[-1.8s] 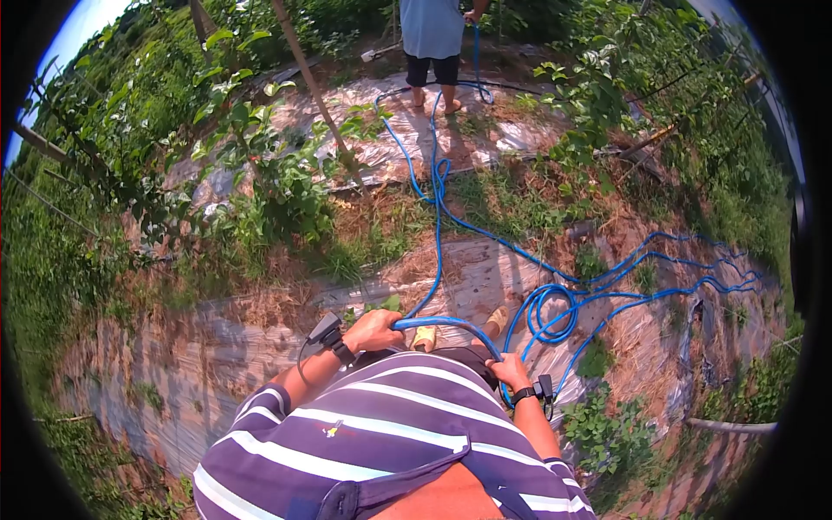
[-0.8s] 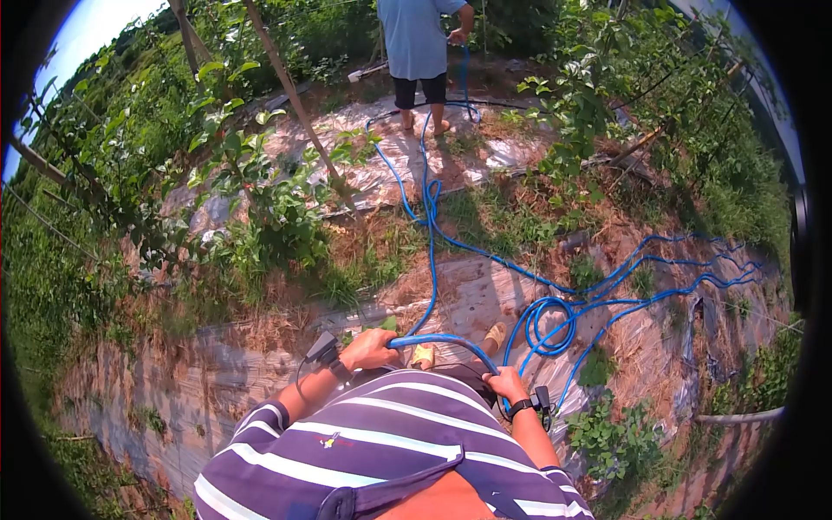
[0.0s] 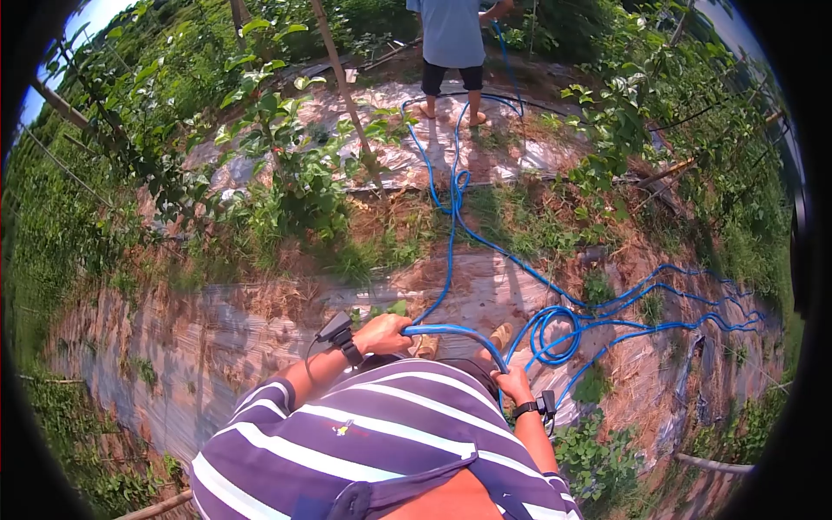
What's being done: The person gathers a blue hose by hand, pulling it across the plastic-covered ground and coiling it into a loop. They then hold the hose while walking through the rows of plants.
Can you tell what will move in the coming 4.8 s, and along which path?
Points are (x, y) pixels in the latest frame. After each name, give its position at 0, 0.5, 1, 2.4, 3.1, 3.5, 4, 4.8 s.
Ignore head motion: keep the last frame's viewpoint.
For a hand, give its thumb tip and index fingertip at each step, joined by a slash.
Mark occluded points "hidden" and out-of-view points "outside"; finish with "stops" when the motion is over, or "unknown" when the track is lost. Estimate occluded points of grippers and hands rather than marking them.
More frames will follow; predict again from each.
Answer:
blue hose: (459, 330) (459, 331) (459, 330) (512, 284) (540, 243) (507, 199) (490, 157) (482, 114)
left hand: (408, 340)/(406, 335) (410, 341)/(407, 336) (412, 342)/(407, 335) (460, 299)/(453, 297) (473, 254)/(464, 251) (458, 212)/(455, 208) (453, 171)/(450, 169) (460, 115)/(458, 115)
right hand: (493, 373)/(499, 379) (493, 373)/(499, 379) (492, 373)/(496, 378) (561, 315)/(563, 318) (597, 241)/(607, 240) (560, 198)/(566, 193) (530, 148)/(533, 144) (510, 116)/(511, 116)

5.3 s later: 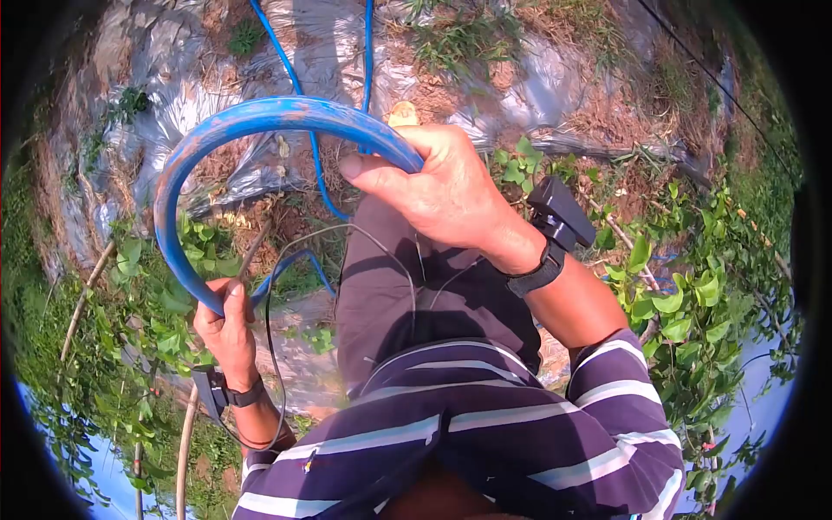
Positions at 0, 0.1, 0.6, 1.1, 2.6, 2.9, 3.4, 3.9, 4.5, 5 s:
blue hose: (221, 127) (123, 100) (278, 88) (417, 110) (407, 154) (452, 166) (623, 208) (678, 284) (679, 282) (561, 378)
left hand: (234, 287)/(235, 287) (191, 289)/(197, 289) (186, 310)/(177, 302) (284, 397)/(264, 378) outside/(160, 515) outside unknown
right hand: (354, 178)/(354, 175) (239, 124)/(248, 119) (516, 129)/(537, 149) (603, 132)/(625, 169) (628, 213)/(638, 242) (633, 227)/(642, 255) (616, 296)/(609, 289) (614, 355)/(649, 242) (623, 342)/(616, 348) (586, 375)/(586, 368)

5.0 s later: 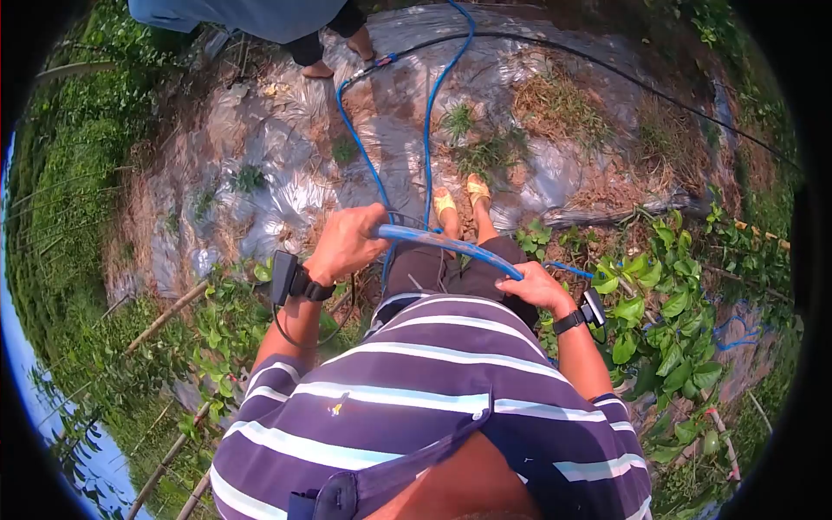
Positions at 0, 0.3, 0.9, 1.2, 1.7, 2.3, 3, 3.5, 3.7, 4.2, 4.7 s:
blue hose: (452, 244) (447, 246) (432, 251) (419, 237) (408, 255) (409, 267) (403, 269) (401, 278) (391, 270) (379, 212) (529, 289)
left hand: (386, 234)/(380, 222) (377, 250)/(372, 238) (362, 257)/(357, 248) (350, 238)/(342, 226) (342, 271)/(334, 258) (352, 294)/(345, 286) (346, 294)/(336, 289) (335, 281)/(328, 277) (304, 261)/(295, 260) (197, 108)/(296, 79) (621, 301)/(651, 257)
right hand: (499, 284)/(505, 289) (495, 280)/(503, 286) (491, 281)/(502, 286) (482, 275)/(496, 281) (477, 273)/(490, 277) (474, 270)/(486, 272) (471, 269)/(482, 269) (474, 288)/(495, 286) (494, 288)/(515, 287) (515, 268)/(526, 278) (501, 265)/(505, 275)

